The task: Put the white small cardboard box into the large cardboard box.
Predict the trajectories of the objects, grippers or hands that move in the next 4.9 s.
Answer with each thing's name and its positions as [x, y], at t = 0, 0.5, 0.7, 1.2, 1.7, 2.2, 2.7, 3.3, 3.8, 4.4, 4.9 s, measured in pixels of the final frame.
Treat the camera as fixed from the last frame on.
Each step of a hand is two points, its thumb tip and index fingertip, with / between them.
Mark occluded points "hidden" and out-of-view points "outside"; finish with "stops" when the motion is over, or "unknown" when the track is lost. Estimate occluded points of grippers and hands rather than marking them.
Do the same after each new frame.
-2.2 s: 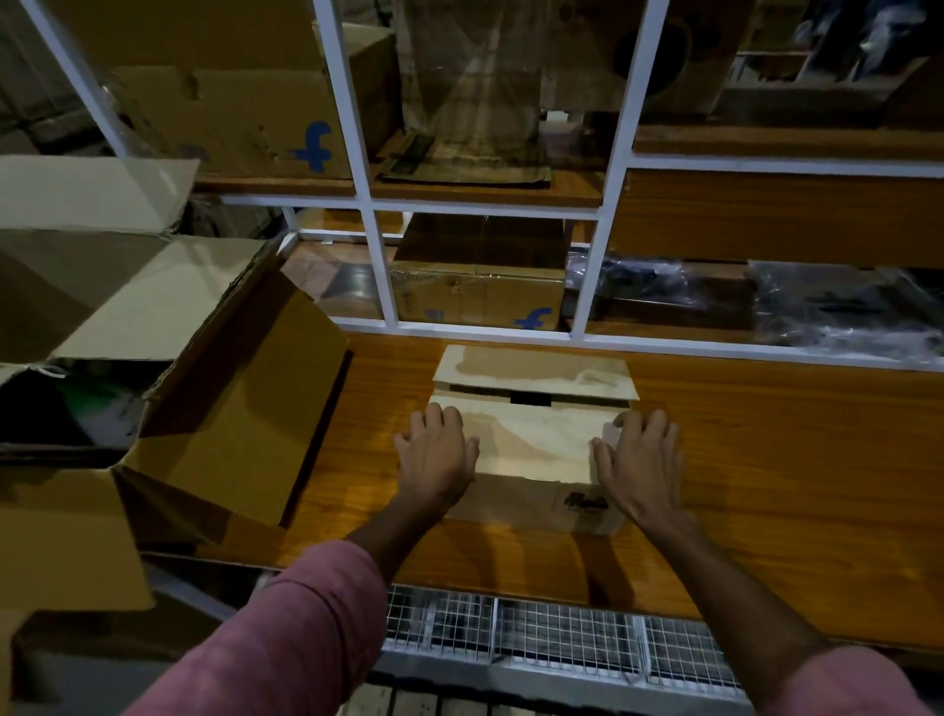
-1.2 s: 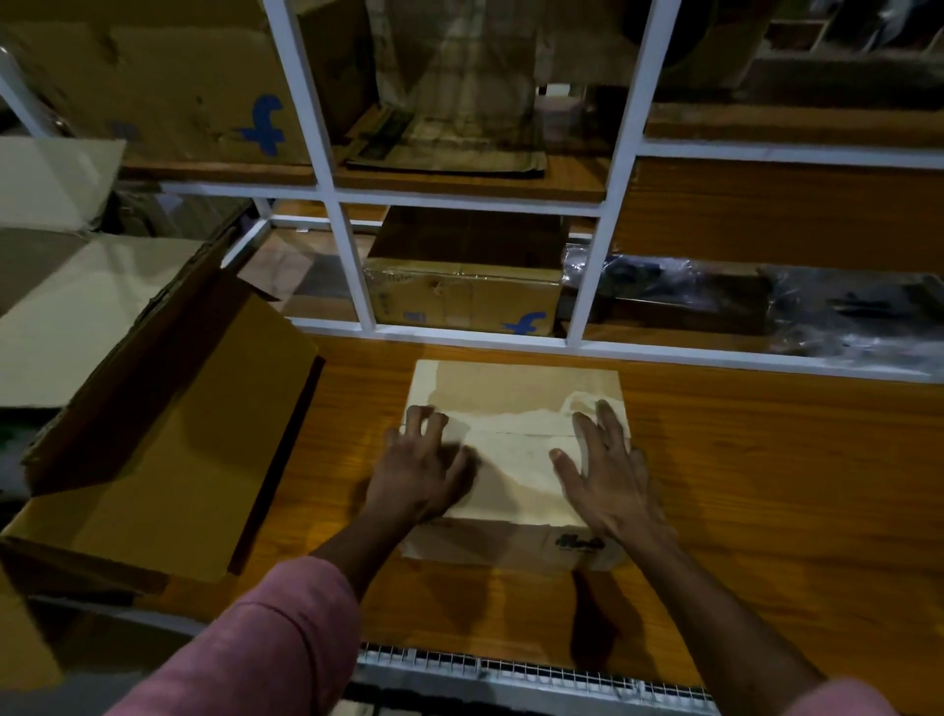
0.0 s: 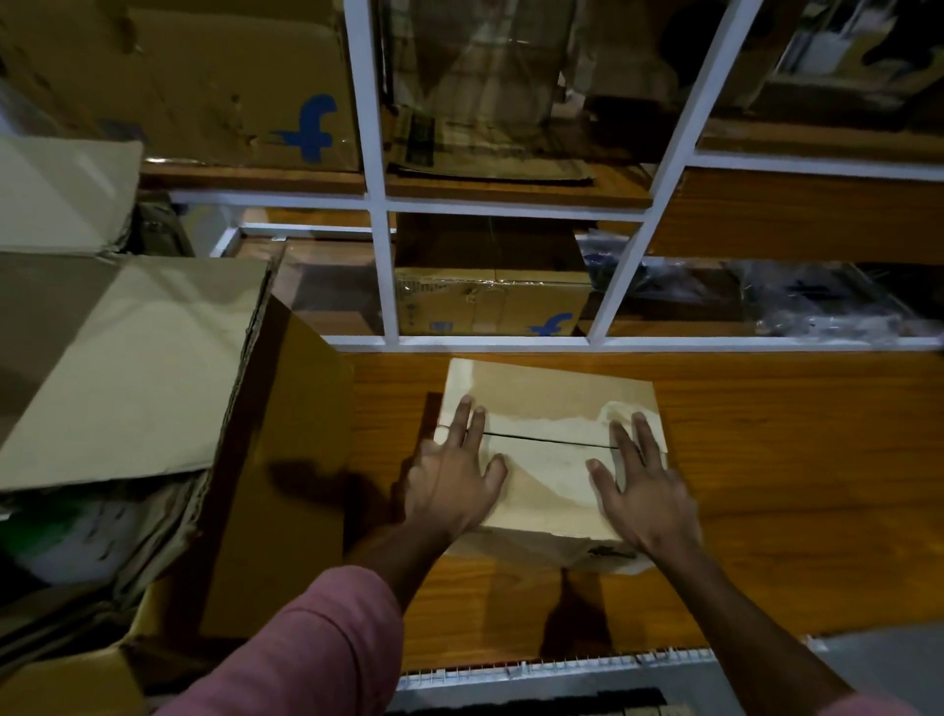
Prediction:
small white cardboard box: [544, 461] [562, 485] [566, 507] [655, 393] [25, 98] outside outside outside outside outside outside
left hand: [506, 453]/[480, 401] [510, 496]/[481, 429] [513, 522]/[481, 452] [557, 432]/[495, 301] unknown
right hand: [592, 462]/[616, 420] [610, 509]/[638, 455] [618, 529]/[642, 467] [755, 423]/[813, 324] [301, 119]/outside outside outside outside/[47, 370] outside outside outside

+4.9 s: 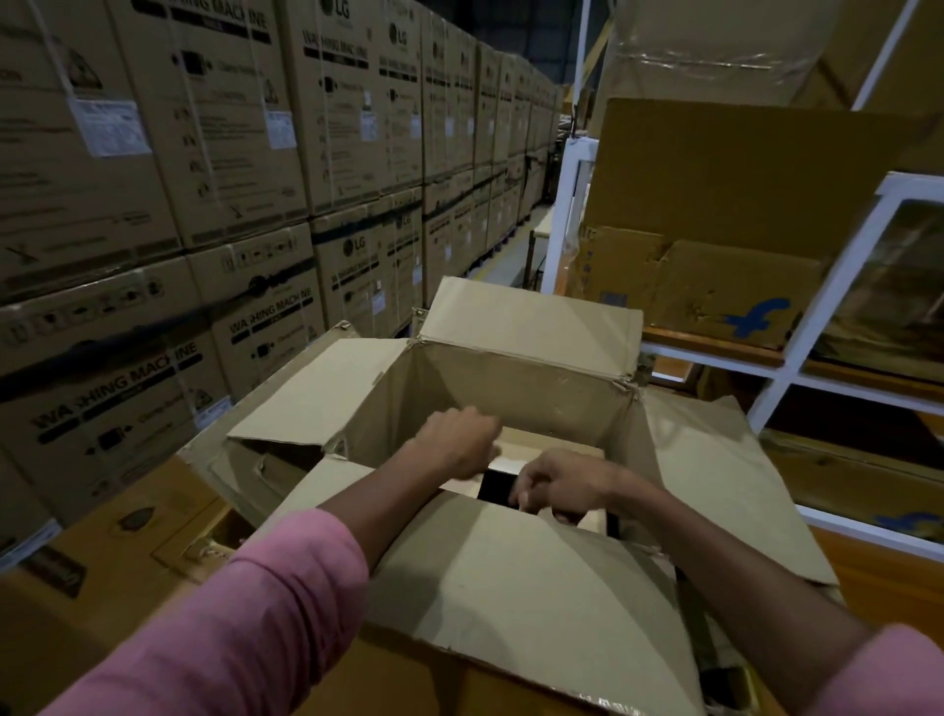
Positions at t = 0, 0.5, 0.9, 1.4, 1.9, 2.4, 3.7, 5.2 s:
small white cardboard box: [519, 483] [510, 483] [512, 464] [508, 465] [518, 466] [521, 461] stops
left hand: [498, 444]/[488, 432] [487, 516]/[483, 495] [518, 505]/[514, 487] [502, 530]/[503, 522] [562, 523]/[582, 473] [516, 518]/[515, 505] [468, 462]/[443, 443] [486, 451]/[468, 438]
right hand: [531, 495]/[522, 504] [508, 505]/[500, 458] [533, 447]/[536, 407] [525, 455]/[532, 422] [587, 431]/[599, 407] [596, 438]/[610, 407] [550, 456]/[547, 414] [551, 443]/[552, 402]

